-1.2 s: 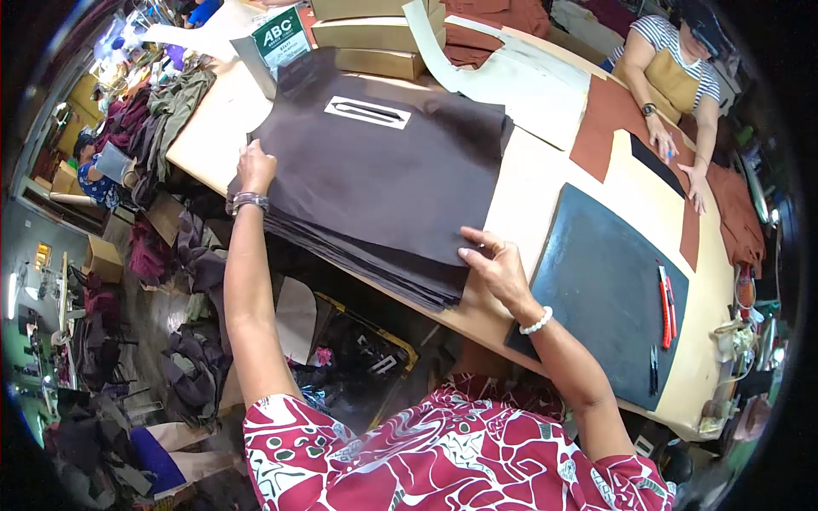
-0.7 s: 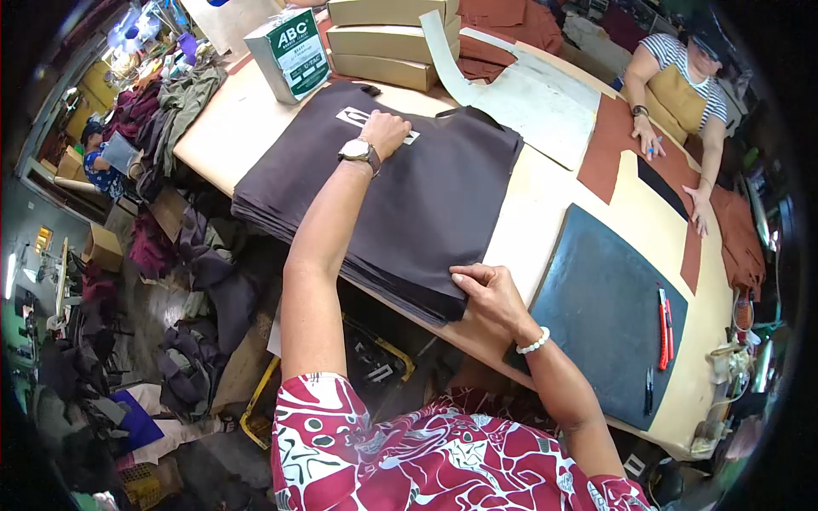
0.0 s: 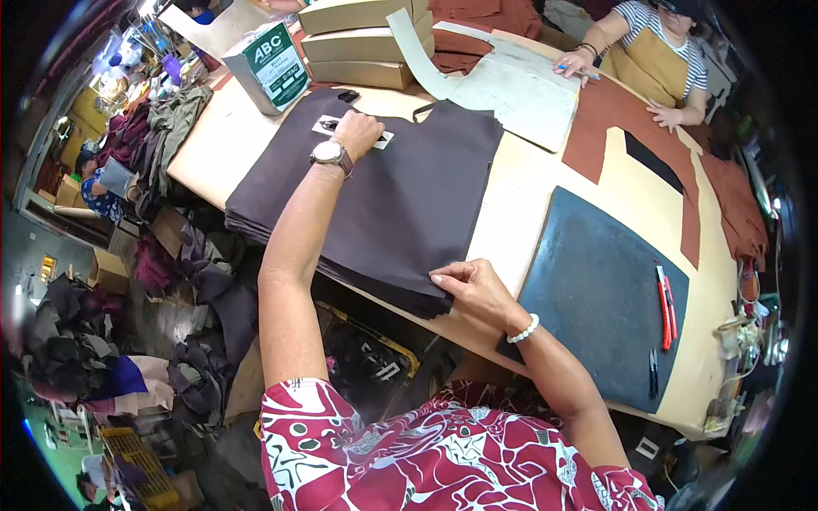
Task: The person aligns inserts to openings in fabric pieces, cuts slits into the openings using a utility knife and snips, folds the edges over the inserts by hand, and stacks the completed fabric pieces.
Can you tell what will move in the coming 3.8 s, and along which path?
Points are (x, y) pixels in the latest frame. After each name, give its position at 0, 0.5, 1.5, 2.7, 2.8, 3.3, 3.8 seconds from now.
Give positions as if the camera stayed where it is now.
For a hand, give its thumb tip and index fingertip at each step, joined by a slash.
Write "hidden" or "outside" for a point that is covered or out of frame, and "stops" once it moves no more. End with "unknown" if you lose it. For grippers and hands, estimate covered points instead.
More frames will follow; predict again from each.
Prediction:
wooden-handled hammer: hidden hidden hidden (465, 143) (456, 161) stops
dark fabric piece with white rectangular insert: hidden hidden hidden hidden hidden outside (595, 507)
left hand: (368, 134)/(370, 134) (364, 131)/(371, 130) (396, 143)/(382, 124) (397, 142)/(384, 124) (396, 143)/(384, 125) (392, 135)/(382, 104) (632, 381)/(655, 350)
right hand: (438, 279)/(434, 277) (437, 280)/(432, 276) (473, 208)/(497, 182) (443, 175)/(471, 162) (433, 196)/(467, 176) (623, 410)/(633, 404) (617, 498)/(620, 495)

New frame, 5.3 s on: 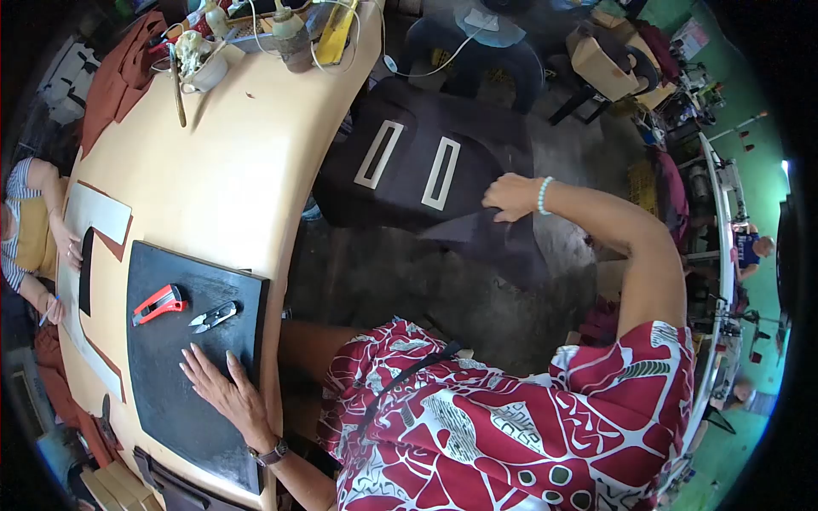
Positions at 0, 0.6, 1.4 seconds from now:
dark fabric piece with white rectangular insert: (498, 236) (425, 347) outside
left hand: (227, 357)/(192, 346) (322, 383)/(253, 343) (146, 466)/(132, 457)
right hand: (504, 220)/(499, 208) (411, 350)/(427, 331) (262, 441)/(256, 422)

